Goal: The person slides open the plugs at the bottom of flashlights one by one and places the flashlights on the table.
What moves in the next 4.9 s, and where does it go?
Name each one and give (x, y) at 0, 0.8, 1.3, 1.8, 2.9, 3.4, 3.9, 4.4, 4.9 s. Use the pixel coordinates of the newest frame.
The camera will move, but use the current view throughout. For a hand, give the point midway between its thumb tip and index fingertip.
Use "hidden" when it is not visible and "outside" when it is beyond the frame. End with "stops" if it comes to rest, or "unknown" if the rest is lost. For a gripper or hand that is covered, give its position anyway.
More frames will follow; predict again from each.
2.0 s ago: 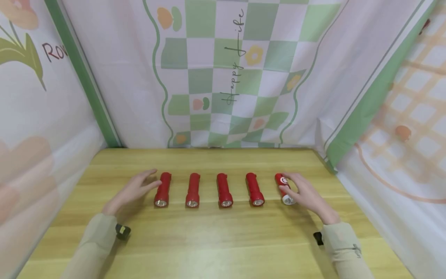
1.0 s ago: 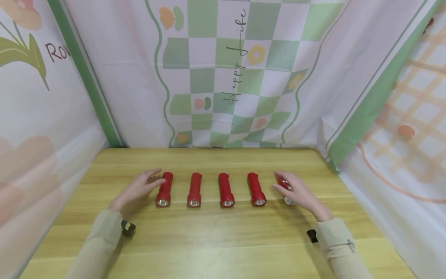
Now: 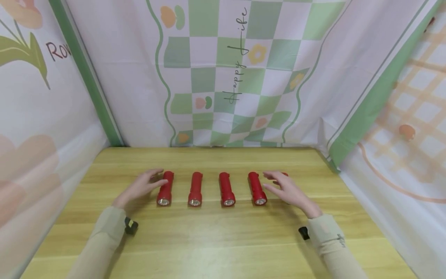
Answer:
right hand: (273, 178) (266, 178) (259, 176) (255, 175) (240, 174) (233, 176) (226, 177) (221, 180) (216, 182)

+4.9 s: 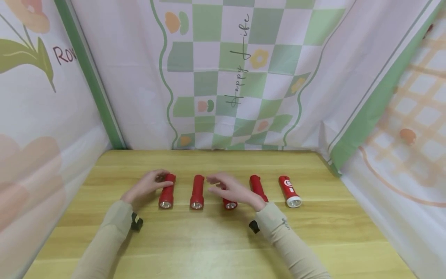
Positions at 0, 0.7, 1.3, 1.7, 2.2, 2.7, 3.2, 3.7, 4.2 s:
right hand: (218, 184) (210, 186) (200, 188) (196, 190) (191, 192) (185, 195) (181, 197) stops

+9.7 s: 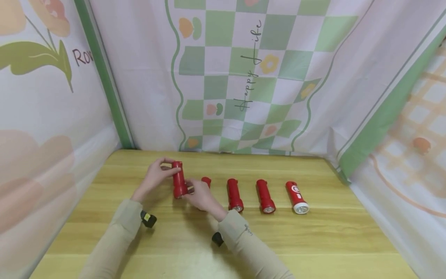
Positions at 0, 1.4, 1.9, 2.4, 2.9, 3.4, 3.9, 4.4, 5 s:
red flashlight: (179, 180) (187, 176) (191, 178) (193, 179) (196, 179) stops
left hand: (187, 165) (194, 161) (196, 163) (198, 166) (198, 167) stops
right hand: (192, 188) (198, 180) (201, 180) (203, 182) (205, 183) stops

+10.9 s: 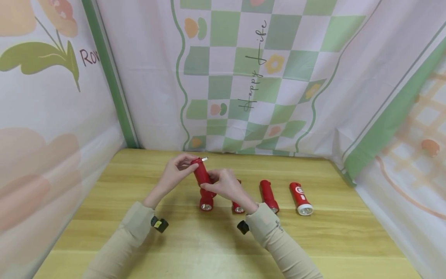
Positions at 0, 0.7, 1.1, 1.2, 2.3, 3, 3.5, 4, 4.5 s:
red flashlight: (203, 177) (196, 179) (193, 180) (192, 181) (186, 182) (182, 183) (179, 185) (177, 186) (176, 187)
left hand: (207, 162) (203, 162) (200, 163) (199, 163) (193, 164) (189, 165) (186, 167) stops
right hand: (211, 181) (204, 183) (202, 184) (200, 185) (195, 185) (190, 187) (187, 189) (186, 194) (183, 195)

